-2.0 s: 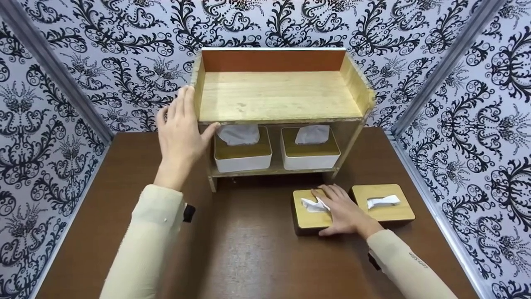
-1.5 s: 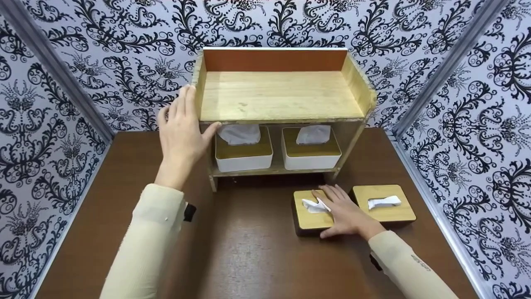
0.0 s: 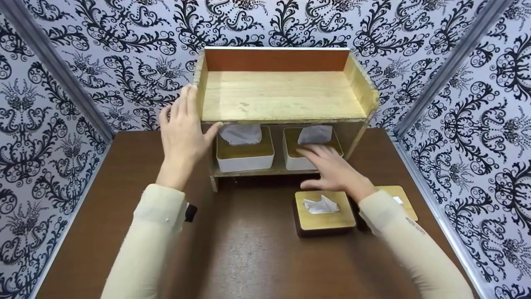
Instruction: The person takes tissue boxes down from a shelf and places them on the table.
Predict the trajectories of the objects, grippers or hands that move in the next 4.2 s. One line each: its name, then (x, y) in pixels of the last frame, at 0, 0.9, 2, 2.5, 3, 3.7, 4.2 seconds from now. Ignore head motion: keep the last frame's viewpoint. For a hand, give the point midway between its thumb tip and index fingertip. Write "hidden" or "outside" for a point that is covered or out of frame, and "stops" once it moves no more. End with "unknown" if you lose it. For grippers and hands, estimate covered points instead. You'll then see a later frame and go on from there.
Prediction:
white tissue box with wooden lid: (313, 148) (310, 148) (311, 148) (311, 147) (311, 149) (312, 156) (312, 163)
right hand: (300, 169) (294, 145) (295, 148) (293, 148) (292, 149) (292, 158) (290, 167)

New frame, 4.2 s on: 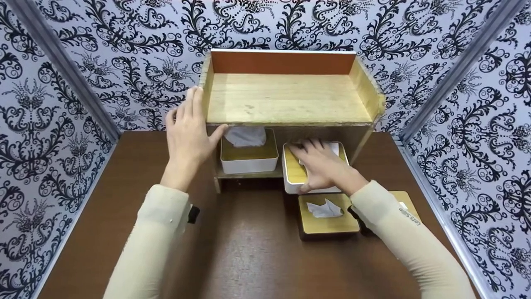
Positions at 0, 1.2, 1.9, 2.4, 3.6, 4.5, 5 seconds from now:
white tissue box with wooden lid: (316, 167) (290, 196) (270, 208) (267, 215) (264, 220) stops
right hand: (294, 170) (267, 201) (247, 212) (245, 218) (243, 225) (243, 227) (246, 220)

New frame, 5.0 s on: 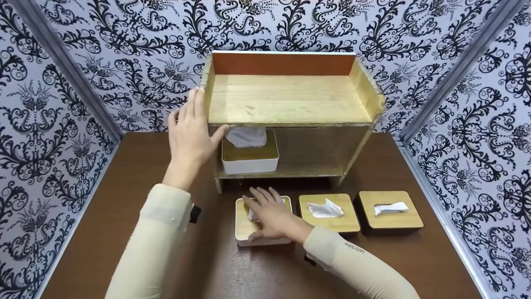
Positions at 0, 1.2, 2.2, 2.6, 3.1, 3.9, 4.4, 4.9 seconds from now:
right hand: (247, 220) (260, 181) (262, 144) (260, 141) (251, 149) (248, 151) stops

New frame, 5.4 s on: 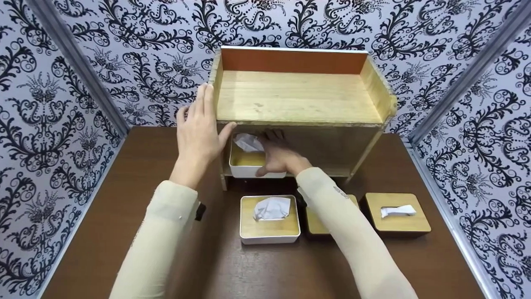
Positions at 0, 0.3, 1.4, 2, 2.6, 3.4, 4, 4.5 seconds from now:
white tissue box with wooden lid: (258, 154) (259, 157) (258, 175) (253, 181) (237, 188) (203, 213) (201, 222) (202, 223)
left hand: (225, 106) (225, 106) (225, 106) (221, 107) (169, 147) (146, 194) (138, 206) (142, 208)
right hand: (255, 156) (258, 157) (259, 177) (254, 184) (238, 190) (205, 214) (202, 224) (203, 225)

